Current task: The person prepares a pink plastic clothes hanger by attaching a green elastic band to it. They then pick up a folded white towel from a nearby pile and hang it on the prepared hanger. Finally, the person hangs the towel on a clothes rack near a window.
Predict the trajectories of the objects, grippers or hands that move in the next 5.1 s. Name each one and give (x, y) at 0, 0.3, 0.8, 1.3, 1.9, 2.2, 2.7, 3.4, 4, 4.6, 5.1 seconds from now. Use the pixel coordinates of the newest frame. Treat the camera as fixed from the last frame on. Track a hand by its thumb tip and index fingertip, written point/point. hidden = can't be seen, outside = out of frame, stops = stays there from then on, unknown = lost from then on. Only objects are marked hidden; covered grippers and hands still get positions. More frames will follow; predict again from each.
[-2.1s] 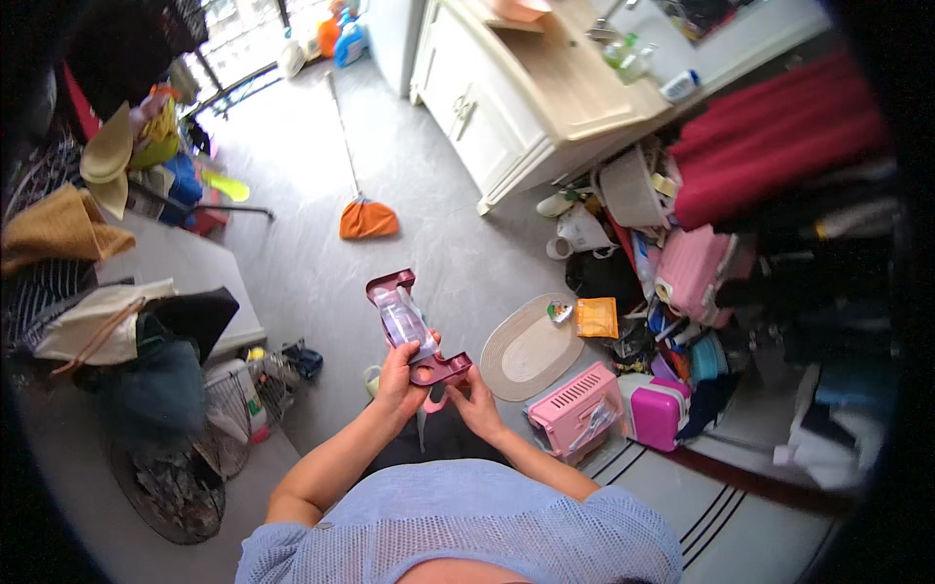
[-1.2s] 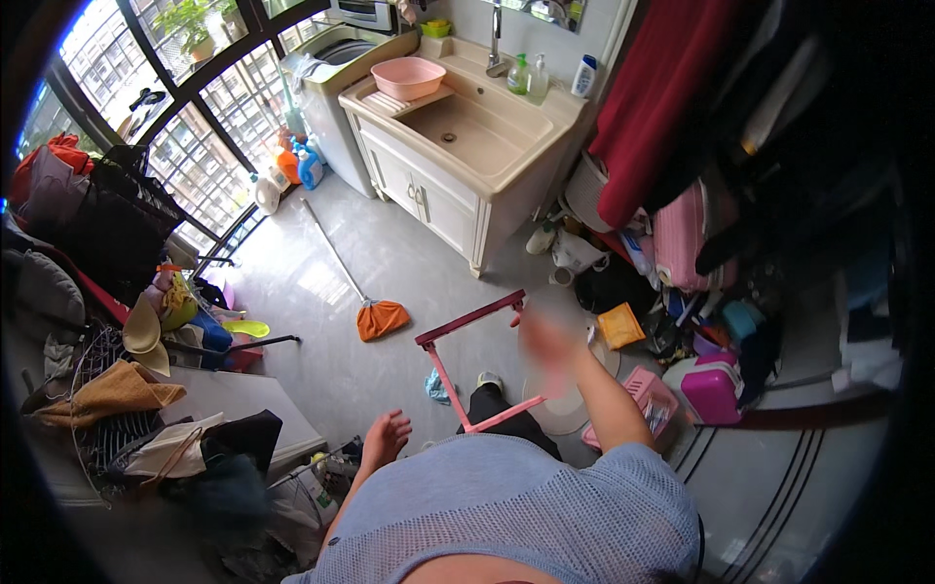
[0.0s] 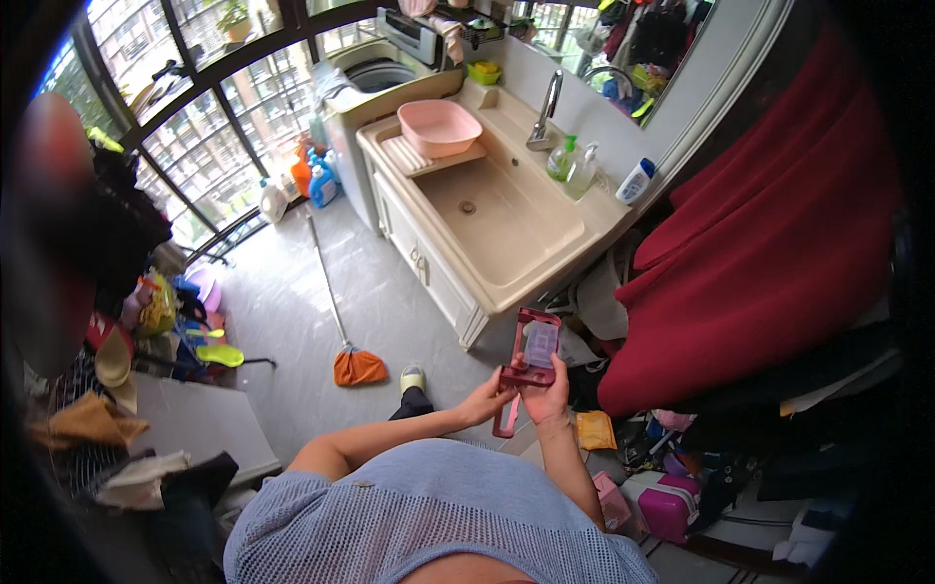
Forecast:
pink and maroon plastic folding hanger frame: (536, 350) (550, 321) (554, 322) (552, 320) (582, 306) (574, 300) (564, 306) (570, 309) (575, 309) (553, 293) (531, 257)
left hand: (517, 387)/(519, 380) (461, 356)/(469, 354) (382, 335)/(387, 338) (373, 350)/(376, 350) (359, 359)/(360, 362) (361, 337)/(360, 340) (344, 348)/(344, 351) (401, 347)/(403, 348) (397, 340)/(401, 343) (471, 287)/(474, 289) (527, 268)/(523, 264)
right hand: (556, 354)/(532, 346) (561, 325)/(543, 323) (557, 315)/(546, 322) (563, 290)/(551, 290) (539, 295)/(538, 293) (533, 293)/(531, 289) (520, 298)/(521, 298) (526, 306)/(525, 304) (526, 300)/(523, 299) (535, 303)/(538, 300) (525, 290)/(529, 285)

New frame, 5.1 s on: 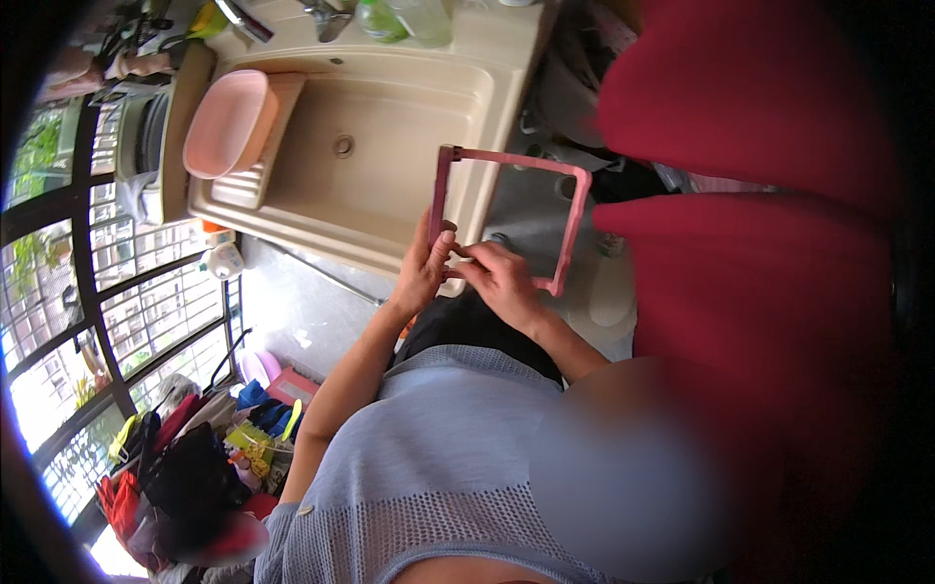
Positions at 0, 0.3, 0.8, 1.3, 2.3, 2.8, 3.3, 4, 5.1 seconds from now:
pink and maroon plastic folding hanger frame: (443, 204) (358, 232) (383, 243) (456, 258) (526, 153) (509, 159) (516, 163) (529, 196) (507, 197)
left hand: (447, 232)/(443, 209) (369, 248)/(381, 245) (398, 254)/(409, 249) (464, 259)/(469, 243) (503, 235)/(513, 216) (442, 233)/(456, 228) (454, 175)/(472, 178) (519, 188)/(533, 196) (506, 187)/(526, 193)
right hand: (466, 265)/(466, 251) (517, 206)/(519, 192) (337, 323)/(329, 294) (439, 295)/(441, 253) (523, 154)/(515, 170) (508, 153)/(494, 170) (522, 153)/(501, 177) (585, 206)/(568, 219) (560, 205)/(551, 217)

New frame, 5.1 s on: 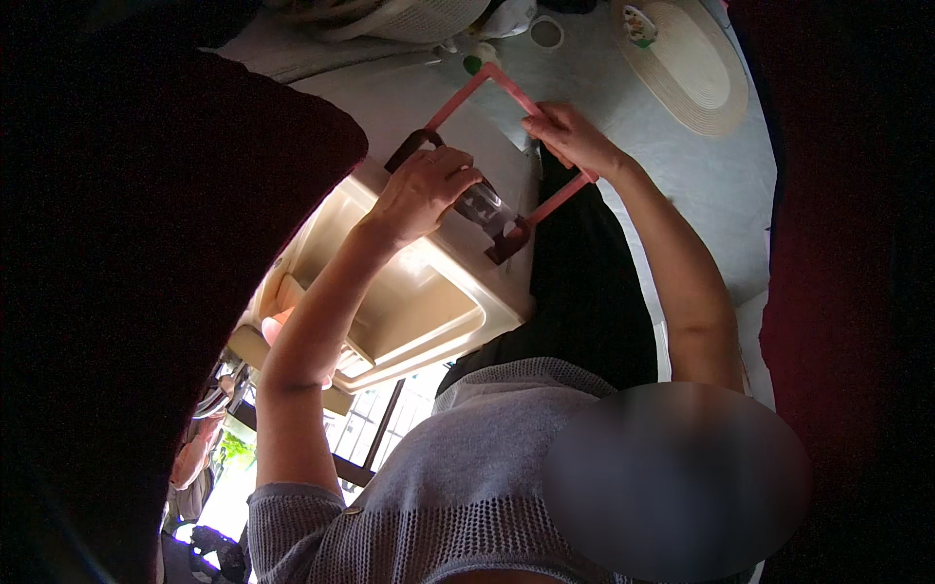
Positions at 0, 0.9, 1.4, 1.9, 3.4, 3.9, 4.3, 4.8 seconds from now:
pink and maroon plastic folding hanger frame: (470, 197) (488, 118) (526, 149) (552, 200) (378, 406) (497, 417) (565, 423) (610, 402)
left hand: (458, 192)/(474, 178) (488, 148)/(433, 103) (503, 175)/(487, 150) outside (420, 397)/(408, 369) (495, 427)/(495, 404) (562, 426)/(563, 409) (605, 410)/(609, 391)
right hand: (525, 123)/(537, 138) (545, 103)/(561, 108) (562, 159)/(565, 159) (564, 228)/(570, 228) (380, 442)/(395, 439) (480, 481)/(498, 465) (550, 455)/(555, 449) (554, 447)/(559, 443)

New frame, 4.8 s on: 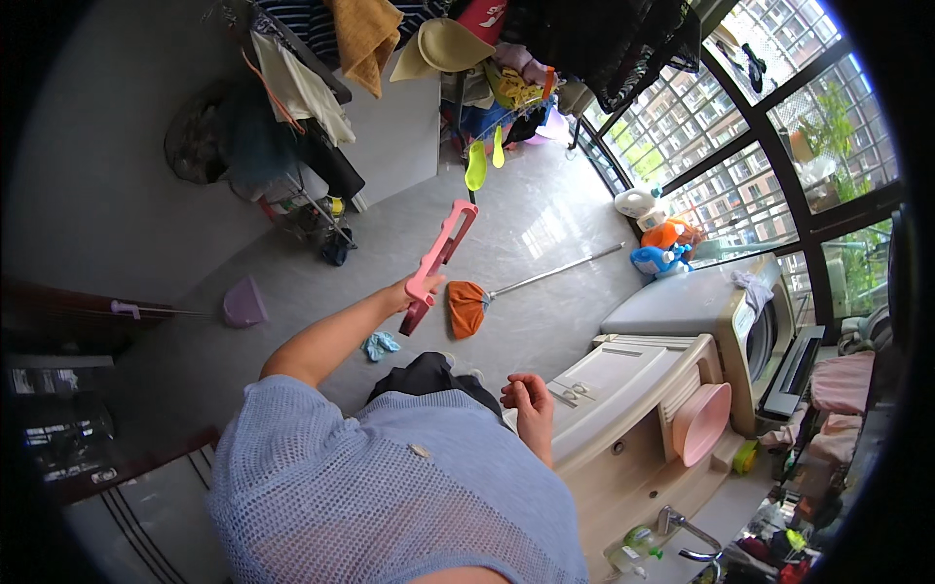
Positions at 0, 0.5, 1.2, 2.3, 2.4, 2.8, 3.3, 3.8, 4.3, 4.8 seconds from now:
pink and maroon plastic folding hanger frame: (435, 272) (508, 318) (477, 318) (462, 289) (467, 283) (514, 298) (534, 287) (509, 270) (533, 286) (638, 255)
left hand: (443, 275)/(438, 277) (486, 378)/(504, 321) (474, 317)/(465, 304) (451, 266)/(474, 285) (461, 270)/(477, 282) (506, 282)/(526, 278) (530, 284)/(537, 263) (521, 283)/(512, 247) (542, 305)/(540, 279) (580, 290)/(584, 289)
right hand: (516, 382)/(510, 379) (537, 359)/(522, 359) (524, 347)/(513, 349) (596, 327)/(579, 331) (586, 333)/(573, 335) (673, 322)/(646, 313) (681, 335)/(666, 321) (585, 306)/(578, 295) (545, 339)/(559, 317) (639, 292)/(650, 280)

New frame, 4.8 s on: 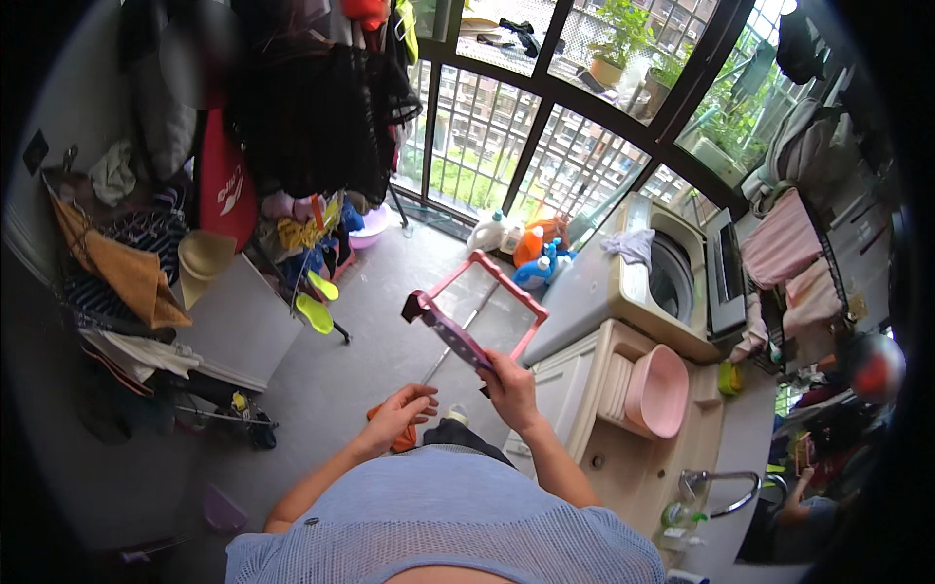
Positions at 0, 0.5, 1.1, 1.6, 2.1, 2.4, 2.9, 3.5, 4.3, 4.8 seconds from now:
pink and maroon plastic folding hanger frame: (457, 339) (534, 232) (540, 158) (501, 132) (524, 105) (530, 107) (512, 63) outside outside outside
left hand: (426, 401)/(435, 393) (470, 330)/(476, 330) (508, 190)/(514, 192) (501, 146)/(502, 139) (531, 106)/(525, 105) (534, 102)/(525, 101) (518, 63)/(508, 62) (495, 16)/(500, 17) (472, 39)/(476, 39) (464, 50)/(468, 50)
right hand: (480, 370)/(484, 353) (560, 265)/(561, 249) (557, 181)/(559, 172) (523, 145)/(523, 133) (549, 121)/(546, 104) (553, 127)/(547, 109) (538, 80)/(535, 66) (523, 4)/outside outside outside

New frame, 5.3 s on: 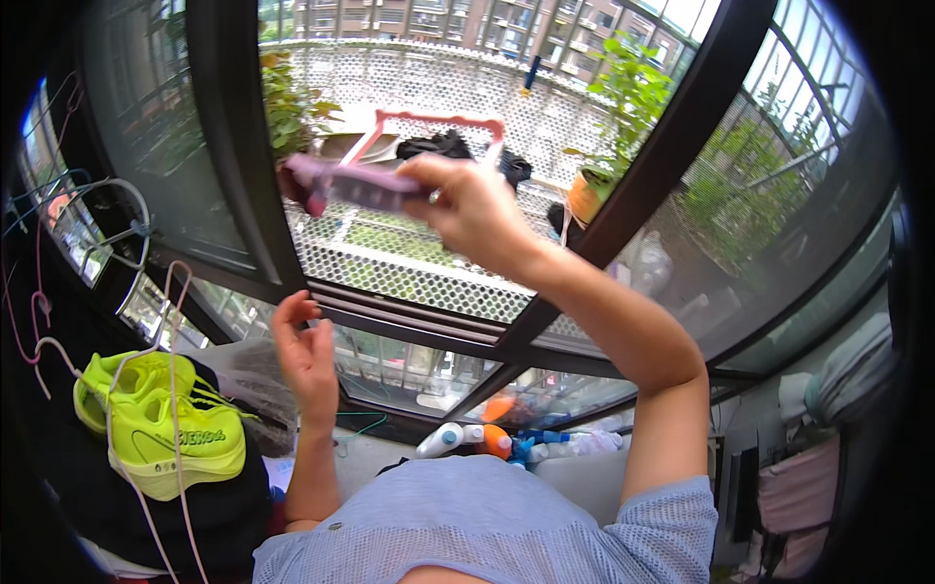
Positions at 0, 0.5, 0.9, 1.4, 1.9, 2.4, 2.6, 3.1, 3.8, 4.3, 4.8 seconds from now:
pink and maroon plastic folding hanger frame: (373, 185) (454, 384) (483, 413) (508, 481) (562, 484) (570, 509) (561, 514) (482, 528) (467, 526) (512, 524) (536, 519)
left hand: (323, 324)/(305, 294) (434, 398)/(439, 368) (423, 424)/(425, 408) (470, 501)/(457, 481) (543, 517)/(571, 461) (554, 528)/(576, 492) (547, 532)/(565, 498) (498, 533)/(489, 506) (485, 541)/(472, 507) (514, 539)/(509, 513) (536, 519)/(520, 504)
right hand: (409, 207)/(402, 181) (491, 398)/(485, 380) (535, 429)/(540, 394) (535, 493)/(543, 475) (592, 476)/(583, 466) (595, 495)/(588, 489) (586, 504)/(581, 491) (509, 520)/(508, 504) (500, 524)/(499, 506) (530, 532)/(534, 514) (550, 532)/(541, 516)

